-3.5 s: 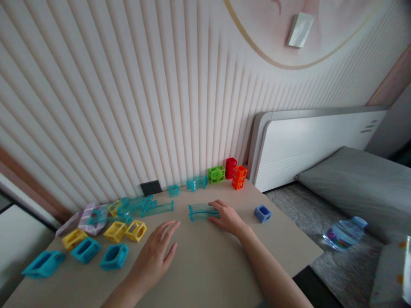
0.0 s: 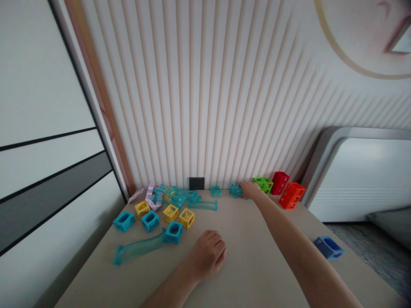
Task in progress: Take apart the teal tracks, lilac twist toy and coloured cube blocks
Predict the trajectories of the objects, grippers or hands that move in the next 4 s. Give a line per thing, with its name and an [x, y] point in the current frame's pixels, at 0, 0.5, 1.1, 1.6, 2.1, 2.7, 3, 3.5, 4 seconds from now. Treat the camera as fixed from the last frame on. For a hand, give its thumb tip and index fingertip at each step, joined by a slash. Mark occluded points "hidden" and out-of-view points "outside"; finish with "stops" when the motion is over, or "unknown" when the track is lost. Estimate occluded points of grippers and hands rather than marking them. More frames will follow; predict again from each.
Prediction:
translucent teal track piece: [238, 191] [233, 195] [158, 210] [170, 202] [177, 197] [172, 204] stops
small translucent teal piece: [216, 191] [216, 191] [216, 191] [216, 191] [216, 191] [217, 192] [214, 187] [170, 188] hidden
left hand: [223, 249]/[225, 252] [225, 252]/[222, 254] [227, 257]/[224, 257] [228, 256]/[223, 257] [227, 256]/[224, 256] [226, 256]/[223, 255] [226, 255]/[223, 256] stops
right hand: [240, 191]/[240, 186] [233, 195]/[233, 190] [164, 215]/[160, 206] [163, 198]/[165, 190] [181, 187]/[182, 182] [214, 194]/[213, 187] [209, 190]/[210, 183] [169, 193]/[167, 182] [265, 224]/[262, 214]

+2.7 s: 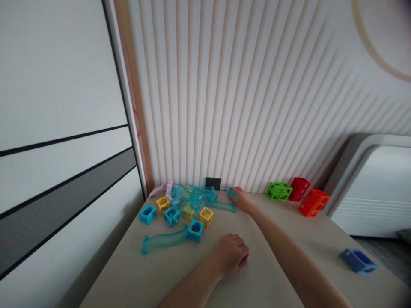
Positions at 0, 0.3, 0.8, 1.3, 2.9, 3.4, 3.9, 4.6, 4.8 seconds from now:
small translucent teal piece: [232, 193] [231, 188] [191, 186] hidden hidden hidden hidden hidden hidden
periwinkle blue cube block: [358, 261] [358, 261] [358, 261] [358, 261] [161, 193] [160, 196] [163, 200] stops
orange cube block: [319, 197] [319, 197] [319, 197] [319, 197] [319, 197] [298, 198] [270, 199] [204, 222] [167, 237]
orange cube block: [313, 204] [313, 204] [313, 204] [313, 204] [313, 204] [293, 207] [268, 211] [230, 243] [236, 228]
orange cube block: [308, 210] [308, 210] [308, 210] [308, 210] [308, 210] [291, 217] [269, 226] [238, 266] [242, 250]
left hand: [247, 258]/[244, 257] [247, 257]/[244, 257] [247, 256]/[245, 258] [246, 255]/[246, 260] [162, 192]/[155, 196] [163, 195]/[159, 200] [193, 201]/[189, 193] [202, 224]/[202, 217] [169, 242]/[164, 230]
right hand: [231, 196]/[229, 188] [226, 191]/[227, 184] [190, 191]/[188, 180] [288, 229]/[284, 219] unknown

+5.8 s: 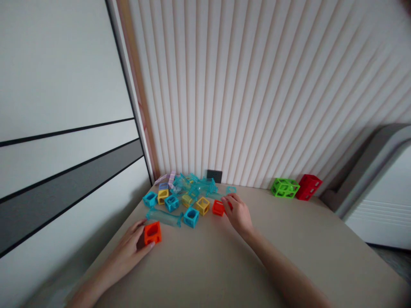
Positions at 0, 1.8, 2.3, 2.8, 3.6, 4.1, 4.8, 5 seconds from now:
orange cube block: [152, 233] hidden [149, 222] stops
orange cube block: [229, 207] [214, 213] stops
green cube block: [292, 187] [293, 186] [283, 195] [232, 216] [233, 225] [212, 190] [212, 193] [212, 193]
green cube block: [280, 187] [281, 186] [272, 195] [216, 222] [214, 227] [217, 233] [200, 210] [191, 206]
green cube block: hidden hidden hidden [208, 231] [211, 253] [214, 258] [205, 232] [197, 224]
green cube block: hidden hidden hidden hidden [225, 263] [226, 273] [218, 233] [210, 225]
right hand: [223, 199]/[221, 202] [277, 186]/[280, 183] [276, 197]/[281, 199] [235, 225]/[232, 224] [238, 227]/[234, 220] [212, 197]/[215, 188] [231, 213]/[223, 212] [214, 237]/[215, 212]

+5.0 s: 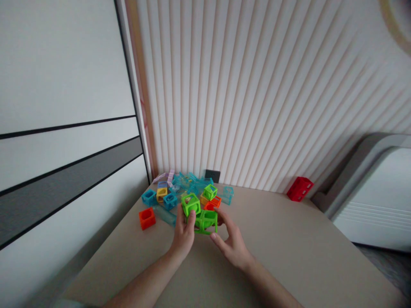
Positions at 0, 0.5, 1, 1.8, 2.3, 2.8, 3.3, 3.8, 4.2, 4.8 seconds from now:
green cube block: [191, 204] [180, 200] [184, 201] [202, 213] [161, 181] [165, 184] stops
green cube block: [196, 221] [189, 216] [192, 217] [200, 226] [191, 204] stops
green cube block: [209, 222] [223, 199] [219, 202] stops
red cube block: [303, 183] [303, 183] [303, 183] [303, 183] [303, 183] [303, 183] [304, 182] [306, 185] [239, 218] [204, 235]
red cube block: [299, 190] [299, 190] [299, 190] [299, 190] [299, 190] [299, 190] [300, 189] [300, 191] [277, 203] [217, 235]
red cube block: [294, 196] [294, 196] [294, 196] [294, 196] [294, 196] [294, 196] [295, 195] [292, 196] [275, 207] [228, 238]
left hand: [192, 209]/[190, 201] [178, 202]/[183, 201] [183, 202]/[186, 200] [204, 223]/[199, 209] [163, 184]/[156, 182] [168, 186]/[160, 178] [177, 188]/[173, 175] [199, 213]/[205, 204] [216, 244]/[214, 214] [211, 243]/[212, 225]
right hand: [212, 233]/[214, 209] [219, 205]/[227, 194] [216, 208]/[224, 199] [204, 231]/[204, 214] [193, 212]/[195, 198] [235, 215]/[231, 205] [290, 193]/[311, 195] [294, 190]/[302, 193] [241, 230]/[243, 211] [222, 243]/[219, 225]

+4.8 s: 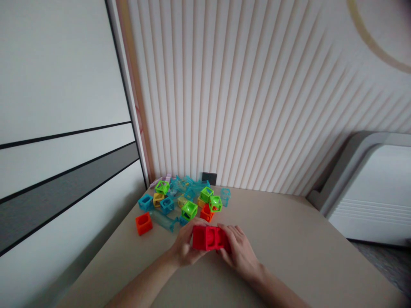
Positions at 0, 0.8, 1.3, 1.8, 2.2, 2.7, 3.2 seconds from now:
red cube block: [200, 238] [207, 241] [195, 227] [162, 168] [175, 172] stops
red cube block: [213, 238] [207, 230] stops
red cube block: [224, 240] [227, 234] [228, 231] [224, 226] [225, 224] [224, 220] [226, 219]
left hand: [208, 246]/[208, 228] [208, 250]/[207, 233] [199, 234]/[195, 216] [165, 171]/[160, 165] [176, 175]/[172, 172] [177, 174]/[172, 167] [204, 207]/[210, 199]
right hand: [219, 245]/[216, 227] [215, 241]/[207, 231] [227, 227]/[222, 225] [224, 235]/[221, 216] [226, 235]/[224, 217] [226, 229]/[226, 211] [241, 219]/[235, 211]

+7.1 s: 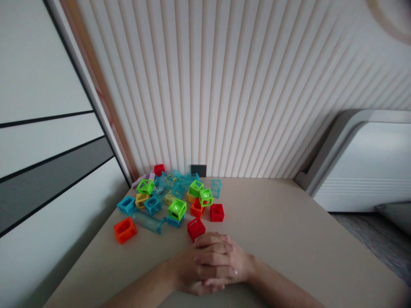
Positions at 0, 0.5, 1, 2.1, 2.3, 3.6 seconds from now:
left hand: [221, 283]/[231, 273] [220, 285]/[233, 271] [220, 281]/[235, 277] [199, 233]/[202, 215] [198, 233]/[202, 215] [205, 226]/[205, 217]

